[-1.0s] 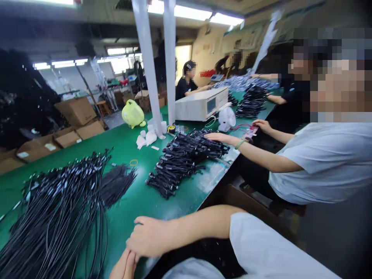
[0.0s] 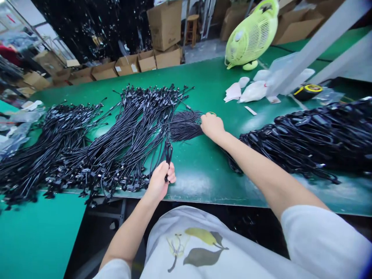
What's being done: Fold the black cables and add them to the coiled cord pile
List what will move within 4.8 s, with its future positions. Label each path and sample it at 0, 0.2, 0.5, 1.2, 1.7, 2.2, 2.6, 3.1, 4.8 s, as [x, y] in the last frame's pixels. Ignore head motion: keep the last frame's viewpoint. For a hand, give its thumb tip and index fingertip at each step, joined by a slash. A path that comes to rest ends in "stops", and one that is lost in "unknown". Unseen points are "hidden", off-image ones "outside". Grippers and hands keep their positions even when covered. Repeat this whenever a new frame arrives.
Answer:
black cable: [168, 155] [170, 158] [174, 161] [184, 161] [191, 163] [197, 165] [178, 159] [179, 172] hidden
left hand: [170, 160]/[172, 167] [172, 163]/[174, 169] [175, 168]/[177, 175] [186, 167]/[187, 161] [190, 174]/[189, 167] [196, 178]/[193, 165] [182, 155]/[184, 154] [172, 158]/[186, 170] [137, 151]/[133, 145]
right hand: [203, 122]/[203, 120] [205, 125]/[206, 123] [204, 127]/[206, 127] [189, 174]/[187, 176] [179, 187]/[183, 182] [182, 182]/[186, 177] [180, 164]/[182, 167] [182, 184]/[183, 185] unknown

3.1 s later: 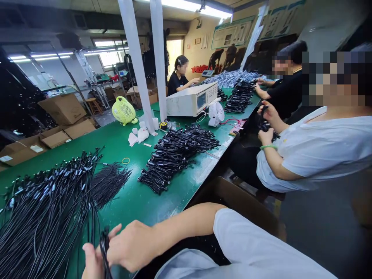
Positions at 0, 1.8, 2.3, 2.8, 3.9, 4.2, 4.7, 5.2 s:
black cable: hidden hidden hidden outside [79, 223] [115, 235] [103, 237] [105, 238]
left hand: [87, 239]/[117, 235] [40, 272]/[33, 266] outside unknown

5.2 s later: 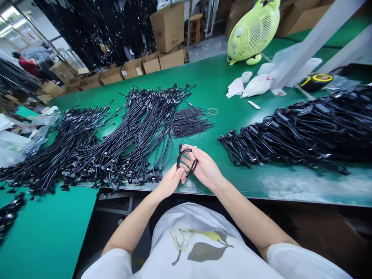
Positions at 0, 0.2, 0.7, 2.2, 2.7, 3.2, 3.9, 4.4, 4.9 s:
black cable: [186, 160] [190, 174] [195, 177] [182, 180] [183, 172] [184, 176] [184, 183] [180, 182] [168, 156]
left hand: [186, 167]/[188, 173] [192, 177]/[189, 185] [195, 169]/[199, 184] [187, 185]/[187, 175] [179, 178]/[181, 171] [179, 171]/[180, 164] [191, 183]/[186, 189] [181, 180]/[180, 188] [169, 158]/[171, 163]
right hand: [193, 146]/[188, 152] [188, 153]/[189, 157] [192, 142]/[189, 151] [192, 173]/[196, 177] [196, 167]/[198, 172] [194, 170]/[196, 171] [192, 179]/[196, 183] [182, 181]/[187, 181] [206, 120]/[209, 120]

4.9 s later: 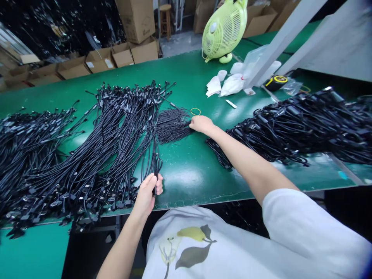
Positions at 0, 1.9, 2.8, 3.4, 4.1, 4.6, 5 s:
black cable: [156, 170] [170, 189] [176, 188] hidden hidden hidden hidden
left hand: [158, 174]/[161, 177] [170, 181]/[179, 182] [178, 180]/[183, 179] [191, 186]/[187, 191] [164, 173]/[165, 166] [105, 146]/[106, 144] [39, 154]/[53, 153]
right hand: [191, 121]/[193, 120] [169, 180]/[179, 183] [177, 188]/[180, 190] [184, 190]/[177, 177] [297, 119]/[297, 119] [196, 140]/[196, 139] [105, 135]/[97, 119]

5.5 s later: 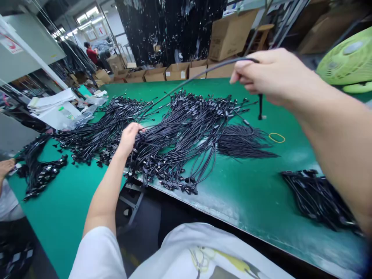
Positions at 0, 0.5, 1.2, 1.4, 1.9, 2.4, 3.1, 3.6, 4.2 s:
black cable: [189, 80] [257, 105] [232, 155] [224, 154] [243, 178] [247, 181] [269, 207] [224, 169] [260, 184]
left hand: [140, 124]/[142, 131] [147, 139]/[146, 143] [194, 156]/[200, 160] [198, 151]/[204, 151] [238, 171]/[240, 181] [242, 187]/[238, 196] [271, 210]/[267, 218] [225, 165]/[227, 171] [258, 191]/[251, 200]

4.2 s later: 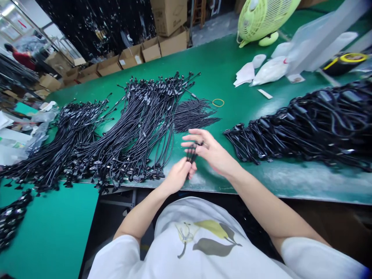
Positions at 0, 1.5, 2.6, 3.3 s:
black cable: [191, 154] [186, 167] [181, 154] [186, 163]
left hand: [191, 161]/[193, 168] [186, 168]/[186, 174] [181, 159]/[186, 154] [189, 171]/[194, 167]
right hand: [193, 147]/[191, 140] [191, 166]/[194, 168] [187, 162]/[185, 166] [187, 175]/[189, 173]

